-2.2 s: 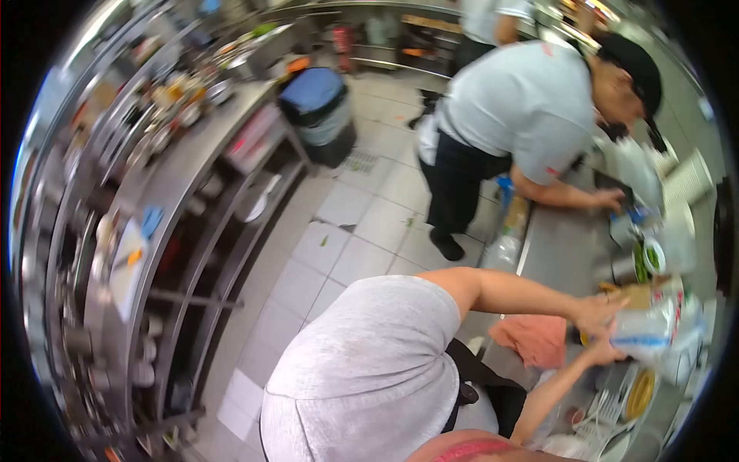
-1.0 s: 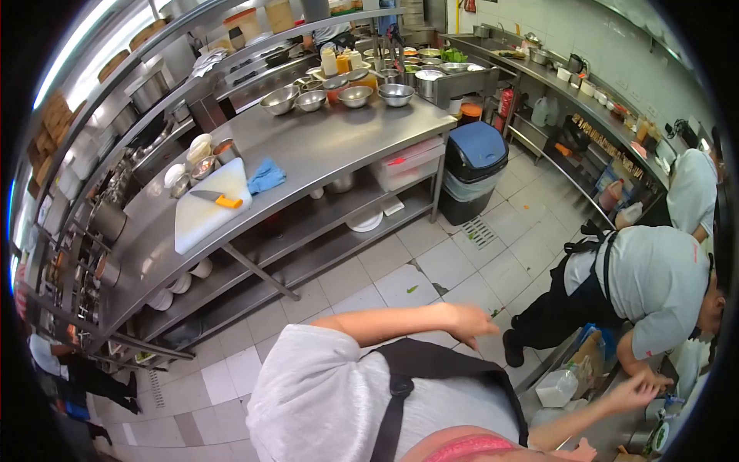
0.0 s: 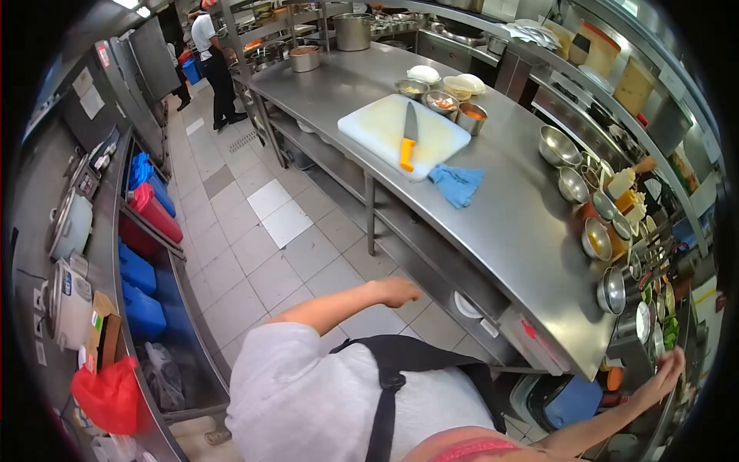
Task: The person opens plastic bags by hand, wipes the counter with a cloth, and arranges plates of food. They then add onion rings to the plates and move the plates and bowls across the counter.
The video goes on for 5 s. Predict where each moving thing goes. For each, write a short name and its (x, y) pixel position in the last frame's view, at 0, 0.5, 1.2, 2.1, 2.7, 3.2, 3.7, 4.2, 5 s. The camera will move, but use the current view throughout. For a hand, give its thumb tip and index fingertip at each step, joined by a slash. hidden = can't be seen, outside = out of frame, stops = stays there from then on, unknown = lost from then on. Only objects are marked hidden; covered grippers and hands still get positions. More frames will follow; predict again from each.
white paper order ticket: hidden hidden hidden hidden (664, 94) (644, 65) hidden hidden hidden
white paper order ticket: hidden hidden (665, 79) (603, 25) hidden hidden hidden hidden hidden
left hand: (401, 296)/(414, 297) (327, 305)/(330, 304) (360, 281)/(363, 281) (365, 283)/(367, 283) (371, 306)/(373, 307) (370, 323)/(370, 324) (366, 351)/(364, 348) (315, 395)/(318, 401) outside
right hand: (672, 355)/(675, 346) (670, 132)/(669, 126) (663, 84)/(667, 82) unknown

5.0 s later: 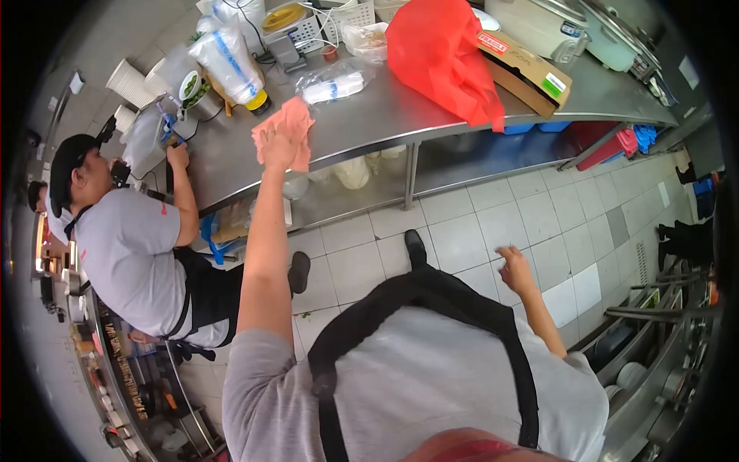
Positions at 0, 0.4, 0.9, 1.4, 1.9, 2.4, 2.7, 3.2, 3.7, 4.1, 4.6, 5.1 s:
pink cloth: (285, 134) (312, 129) stops
pack of folded plastic bags: (334, 85) (334, 85) (334, 85) (343, 79) (351, 85) stops
clear plastic bag with blue print: hidden hidden hidden hidden (353, 22) (324, 34) (308, 36) (310, 44) (335, 39) (336, 26) outside (343, 12)
clear plastic bag with blue print: hidden hidden hidden hidden hidden hidden hidden hidden (292, 61) (292, 45) (282, 74) (282, 74)
left hand: (298, 130)/(289, 119) (315, 139)/(318, 127) (325, 79)/(314, 66) (339, 96)/(331, 75) (263, 76)/(225, 84) (311, 39)/(299, 26) (294, 46)/(296, 41) (261, 52)/(253, 48) (277, 66)/(273, 65) (327, 62)/(328, 44) (311, 21)/(325, 24) (308, 19)/(341, 16)
right hand: (504, 264)/(499, 248) (339, 118)/(329, 108) (377, 59)/(379, 57) (353, 61)/(354, 60) outside (319, 5)/(322, 10) (333, 24)/(329, 30) (332, 23)/(335, 24) (346, 0)/(344, 6) (329, 7)/(329, 10) outside outside

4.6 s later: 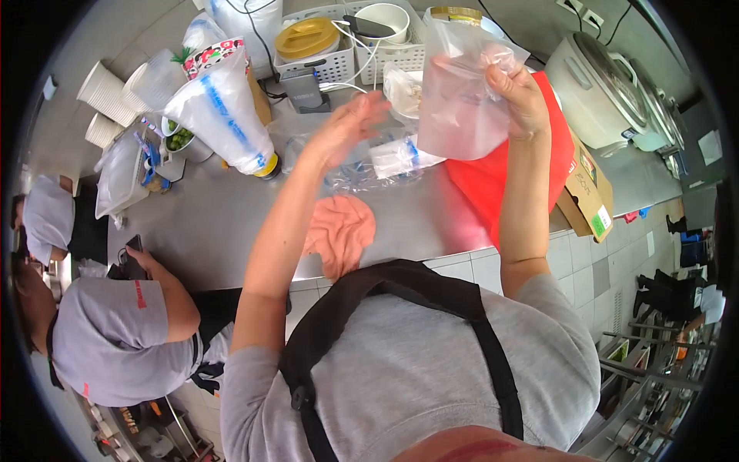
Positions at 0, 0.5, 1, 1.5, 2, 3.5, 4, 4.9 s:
pink cloth: (339, 232) (339, 232) (339, 232) (339, 232) (339, 232) (324, 245) stops
clear plastic bag with blue print: (464, 92) (436, 123) (396, 108) (339, 173) (355, 214) (176, 223) (154, 187) (191, 115)
left hand: (367, 97)/(380, 92) (372, 109)/(416, 102) (304, 124)/(307, 119) (334, 136)/(320, 132) (352, 182)/(329, 159) (182, 203)/(183, 188) (127, 149)/(135, 131) (124, 98)/(136, 80)
right hand: (493, 68)/(476, 56) (495, 86)/(458, 59) (490, 58)/(467, 49) (341, 146)/(352, 145) (344, 147)/(364, 159) (294, 201)/(292, 184) (172, 122)/(176, 106) (189, 77)/(185, 68)

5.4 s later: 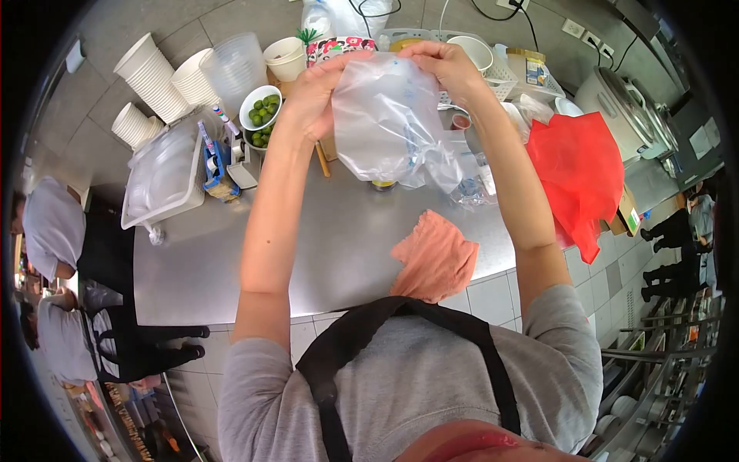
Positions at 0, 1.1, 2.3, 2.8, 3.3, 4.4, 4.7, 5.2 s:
yellow can covered with plastic bags: (385, 133) (296, 167) (174, 195) (170, 181) stops
pink cloth: (435, 256) (435, 256) (435, 256) (435, 256) (424, 234) (258, 273) stops
pack of folded plastic bags: (476, 185) (476, 185) (470, 228) (341, 232) (325, 241) stops
clear plastic bag with blue print: (442, 159) (442, 159) (442, 159) (269, 231) (254, 204) (295, 200) (251, 238) (202, 172)
left hand: (357, 66)/(370, 54) (315, 165)/(285, 150) (184, 190)/(154, 182) (292, 267)/(284, 224) (218, 205)/(249, 197) (189, 244)/(182, 242) (148, 230)/(149, 226) (113, 165)/(119, 169)
right hand: (415, 55)/(403, 52) (474, 211)/(495, 179) (425, 219)/(428, 214) (303, 267)/(296, 244) (401, 235)/(412, 210) (217, 167)/(226, 155) (189, 214)/(191, 211) (138, 131)/(142, 133)

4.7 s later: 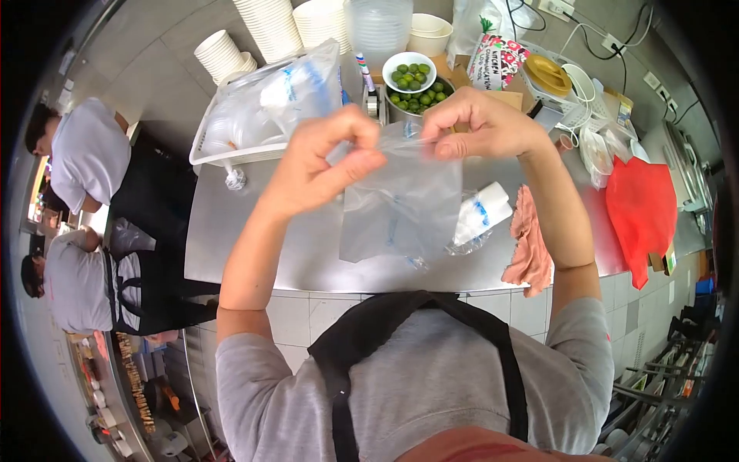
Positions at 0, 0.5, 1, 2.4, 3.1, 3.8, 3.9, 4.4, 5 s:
pink cloth: (529, 243) (529, 243) (529, 243) (522, 229) (520, 255) stops
pack of folded plastic bags: (473, 218) (473, 218) (473, 218) (473, 218) (460, 220) stops
clear plastic bag with blue print: (401, 202) (354, 115) (332, 84) hidden hidden hidden hidden hidden hidden
clear plastic bag with blue print: hidden hidden hidden hidden hidden (508, 171) (494, 171) (441, 137) (480, 159)
clear plastic bag with blue print: hidden hidden hidden hidden hidden hidden hidden (433, 102) (417, 165)
left hand: (382, 154)/(368, 149) (254, 63)/(262, 71) (267, 120)/(274, 124) (452, 255)/(458, 211) (466, 237)/(467, 190) (493, 192)/(483, 131) (489, 175)/(486, 130) (409, 118)/(416, 119) (403, 155)/(402, 140)
right hand: (440, 155)/(424, 151) (313, 35)/(315, 39) (348, 87)/(346, 89) (526, 217)/(527, 206) (485, 216)/(489, 212) (546, 148)/(544, 151) (512, 146)/(512, 146) (472, 158)/(468, 150) (504, 140)/(502, 145)

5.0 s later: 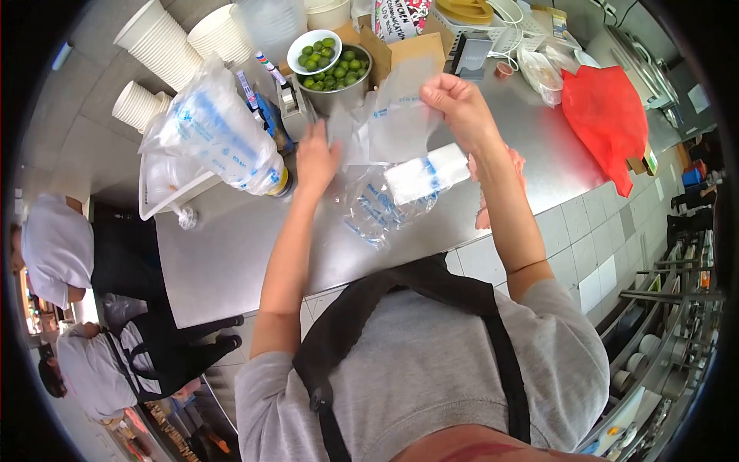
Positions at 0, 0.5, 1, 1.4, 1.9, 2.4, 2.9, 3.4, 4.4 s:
clear plastic bag with blue print: (402, 113) (390, 126) (354, 127) (348, 159) (231, 181) (274, 199) (244, 200) (194, 133) hidden
clear plastic bag with blue print: (349, 141) (338, 177) stops
left hand: (331, 136)/(325, 121) (328, 98)/(321, 100) (331, 110)/(317, 97) (315, 122)/(319, 126) (154, 169)/(167, 161) (198, 173)/(212, 168) (166, 187)/(177, 185) (176, 137)/(184, 133) (267, 160)/(215, 151)
right hand: (421, 85)/(422, 91) (391, 109)/(409, 106) (352, 71)/(376, 78) (319, 119)/(287, 79) (378, 168)/(358, 139) (303, 147)/(256, 76) (247, 58)/(247, 79) (200, 82)/(208, 87) (381, 119)/(381, 111)

